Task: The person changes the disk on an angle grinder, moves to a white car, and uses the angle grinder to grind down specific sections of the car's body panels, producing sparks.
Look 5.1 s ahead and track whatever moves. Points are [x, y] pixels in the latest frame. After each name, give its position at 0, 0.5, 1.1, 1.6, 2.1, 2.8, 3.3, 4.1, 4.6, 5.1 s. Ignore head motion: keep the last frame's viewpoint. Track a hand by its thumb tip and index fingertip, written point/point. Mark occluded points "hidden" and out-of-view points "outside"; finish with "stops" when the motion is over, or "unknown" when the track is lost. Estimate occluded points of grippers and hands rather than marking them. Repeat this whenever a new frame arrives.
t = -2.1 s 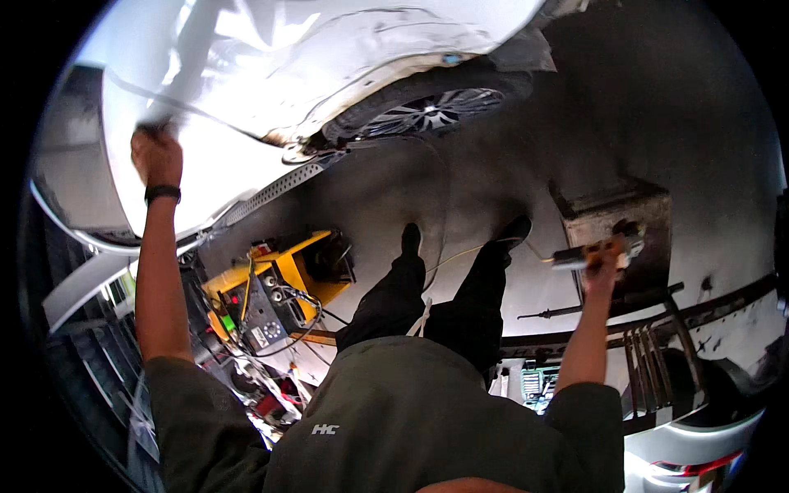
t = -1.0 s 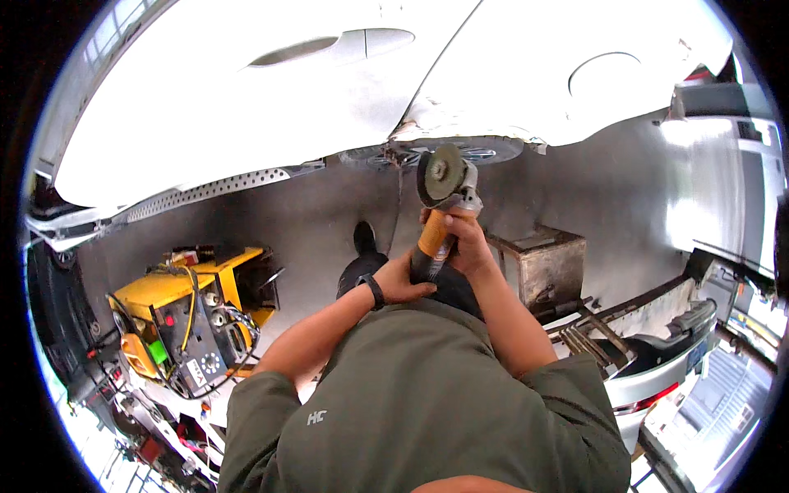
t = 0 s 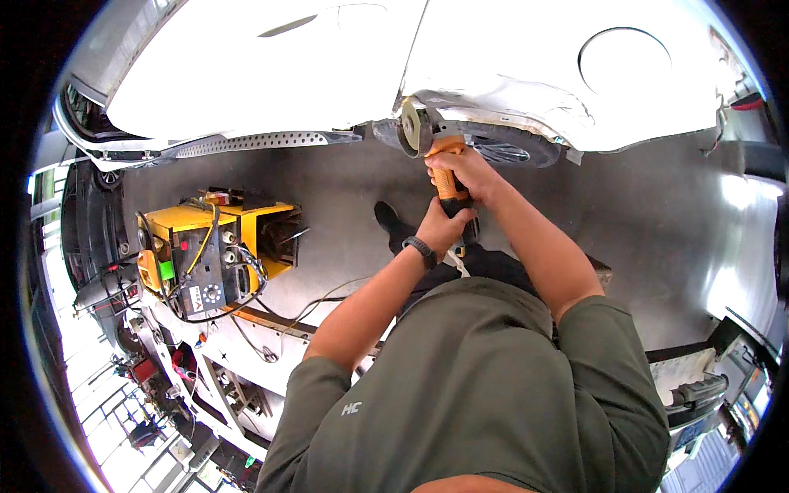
orange angle grinder: [445, 173] [441, 172] [442, 169] [441, 169] [441, 170] [440, 170] [438, 169] [522, 234] [489, 254] [373, 230]
thin green cutting disc: [409, 124] [404, 125] [406, 123] [406, 122] [406, 123] [405, 122] [403, 123] [564, 195] [537, 237] [386, 187]
small metal lock nut: hidden hidden hidden hidden hidden hidden hidden [565, 194] [473, 187] [386, 187]
left hand: [473, 212]/[460, 200] [469, 205]/[454, 195] [471, 203]/[455, 195] [469, 202]/[453, 195] [470, 202]/[453, 194] [468, 202]/[452, 194] [467, 200]/[453, 193] [464, 284]/[495, 230] [456, 278]/[485, 244] [391, 251]/[376, 230]
right hand: [429, 162]/[429, 161] [423, 160]/[425, 160] [425, 156]/[426, 157] [425, 155]/[426, 158] [424, 155]/[425, 159] [424, 154]/[423, 157] [422, 155]/[423, 156] [541, 221]/[524, 209] [493, 271]/[495, 243] [522, 294]/[525, 285]

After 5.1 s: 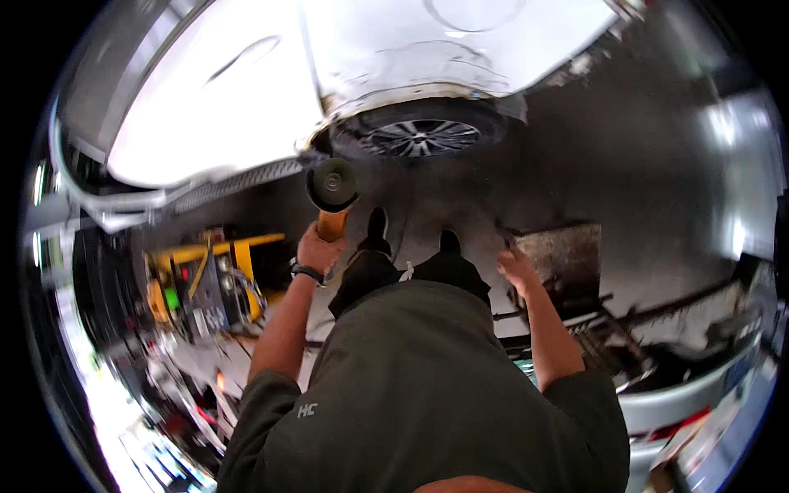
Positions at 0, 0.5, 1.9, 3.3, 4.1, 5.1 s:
orange angle grinder: [330, 222] [307, 302] [278, 308] [263, 362] [288, 400] [246, 387]
thin green cutting disc: [333, 182] [284, 276] [261, 281] [220, 325] [260, 381] [228, 370]
small metal lock nut: [333, 182] [284, 276] [261, 281] [220, 324] hidden hidden
left hand: [348, 237]/[335, 223] [327, 305]/[310, 308] [295, 315]/[283, 304] [242, 364]/[234, 340] [279, 399]/[281, 380] [230, 396]/[240, 387]
right hand: [498, 259]/[503, 251] [539, 252]/[540, 251] [468, 282]/[468, 281] [297, 395]/[297, 377] [244, 377]/[252, 379] [226, 367]/[236, 373]

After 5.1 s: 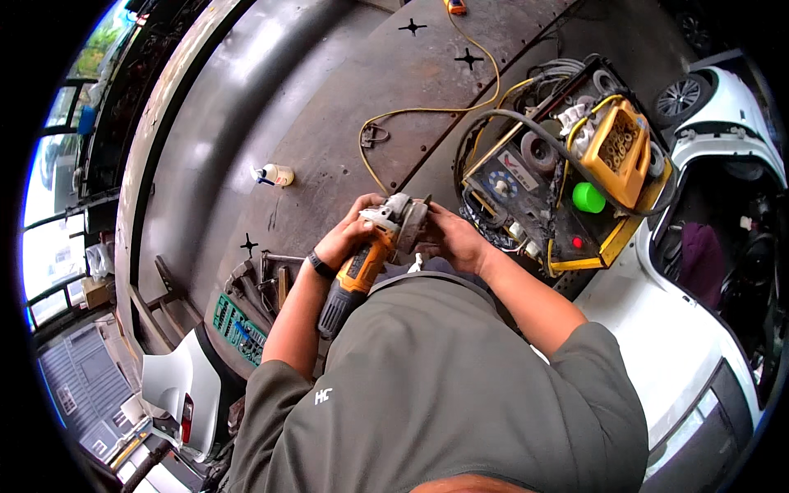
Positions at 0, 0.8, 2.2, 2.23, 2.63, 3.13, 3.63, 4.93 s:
orange angle grinder: [366, 263] [324, 262] [339, 286] [338, 286] [346, 294] [292, 272] [307, 273] [379, 253]
thin green cutting disc: [419, 222] [404, 233] hidden hidden hidden hidden [376, 241] [430, 239]
small metal lock nut: hidden hidden hidden hidden hidden hidden [349, 242] [438, 235]
left hand: [371, 223]/[383, 200] [325, 225]/[355, 211] [309, 308]/[316, 273] [308, 309]/[314, 274] [306, 309]/[307, 275] [285, 238]/[312, 223] [315, 235]/[339, 250] [390, 219]/[411, 240]
right hand: [428, 211]/[411, 206] [396, 194]/[381, 191] [352, 243]/[349, 257] [352, 243]/[349, 257] [379, 243]/[371, 255] [314, 239]/[310, 229] [341, 249]/[359, 208] [443, 241]/[449, 206]

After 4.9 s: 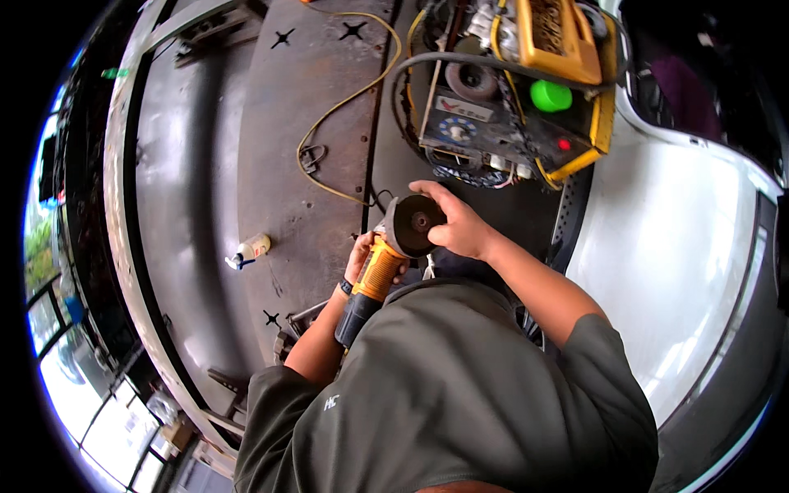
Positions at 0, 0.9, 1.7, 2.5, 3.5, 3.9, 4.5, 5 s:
orange angle grinder: [378, 271] [353, 316] [322, 318] [325, 331] [322, 338] [324, 334] [327, 332] [329, 330]
thin green cutting disc: [420, 222] [376, 228] [311, 218] stops
brown abrasive flap disc: [472, 79] [472, 79] [472, 79] [301, 296] [296, 307] [306, 291] [311, 290] [315, 288]
small metal lock nut: [422, 222] hidden hidden hidden hidden [314, 278] [296, 308] [299, 306]
left hand: [369, 233]/[400, 239] [330, 289]/[352, 279] [296, 293]/[316, 282] [299, 298]/[324, 288] [296, 306]/[320, 299] [298, 301]/[321, 294] [303, 300]/[330, 293] [306, 298]/[331, 293]
right hand: [428, 229]/[414, 190] [348, 229]/[346, 231] [497, 84]/[488, 99] [324, 277]/[342, 279] [317, 288]/[335, 286] [325, 285]/[310, 271] [307, 305]/[296, 302] [308, 303]/[302, 299]

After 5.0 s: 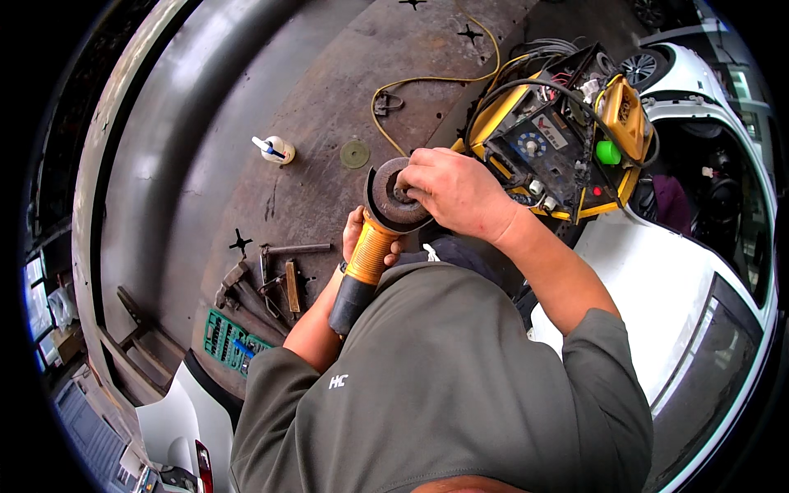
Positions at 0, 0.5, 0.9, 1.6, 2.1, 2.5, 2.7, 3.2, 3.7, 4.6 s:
orange angle grinder: [369, 253] [371, 253] [372, 253] [376, 239] [380, 232] [376, 234] [378, 237] [375, 239] [369, 247] [435, 377]
brown abrasive flap disc: [401, 191] [406, 191] [406, 193] [405, 184] [412, 180] [413, 178] [417, 181] [414, 182] [421, 199] [471, 376]
small metal lock nut: [401, 190] [406, 191] [406, 192] hidden hidden [424, 177] [427, 179] [418, 180] [422, 198] hidden
left hand: [359, 207]/[401, 210] [364, 205]/[402, 208] [364, 207]/[403, 210] [364, 194]/[410, 201] [371, 188]/[415, 198] [367, 188]/[410, 202] [369, 190]/[414, 204] [368, 192]/[407, 197] [368, 200]/[406, 213] [468, 329]/[456, 350]
right hand: [415, 191]/[414, 183] [418, 192]/[415, 189] [415, 197]/[421, 186] [417, 192]/[429, 179] [428, 191]/[441, 181] [432, 190]/[442, 180] [436, 196]/[445, 187] [429, 185]/[429, 169] [423, 202]/[441, 172] [483, 396]/[493, 379]

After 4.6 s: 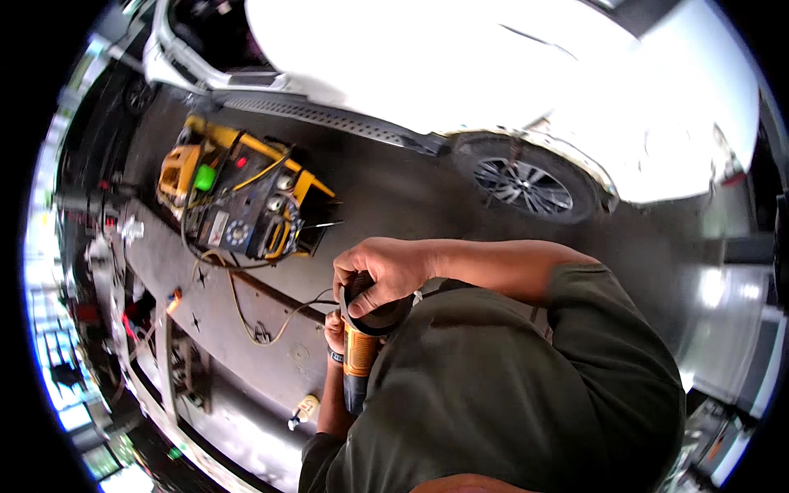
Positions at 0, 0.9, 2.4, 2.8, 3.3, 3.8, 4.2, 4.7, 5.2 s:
orange angle grinder: [360, 351] [540, 174] [539, 174] [552, 155] [572, 159] [569, 162] [568, 160] [568, 159] [588, 171]
brown abrasive flap disc: [374, 299] [578, 200] [567, 160] [580, 147] [595, 152] [589, 153] [588, 151] [587, 150] [608, 165]
left hand: [332, 306]/[368, 304] [569, 173]/[570, 156] [497, 185]/[501, 169] [540, 158]/[525, 151] [572, 161]/[554, 152] [572, 165]/[551, 158] [572, 164]/[553, 158] [575, 162]/[552, 155] [594, 172]/[573, 166]
right hand: [353, 314]/[347, 295] [602, 208]/[592, 195] [556, 171]/[550, 168] [571, 156]/[558, 143] [586, 162]/[573, 144] [583, 163]/[571, 147] [582, 160]/[569, 144] [581, 158]/[569, 144] [601, 172]/[590, 156]

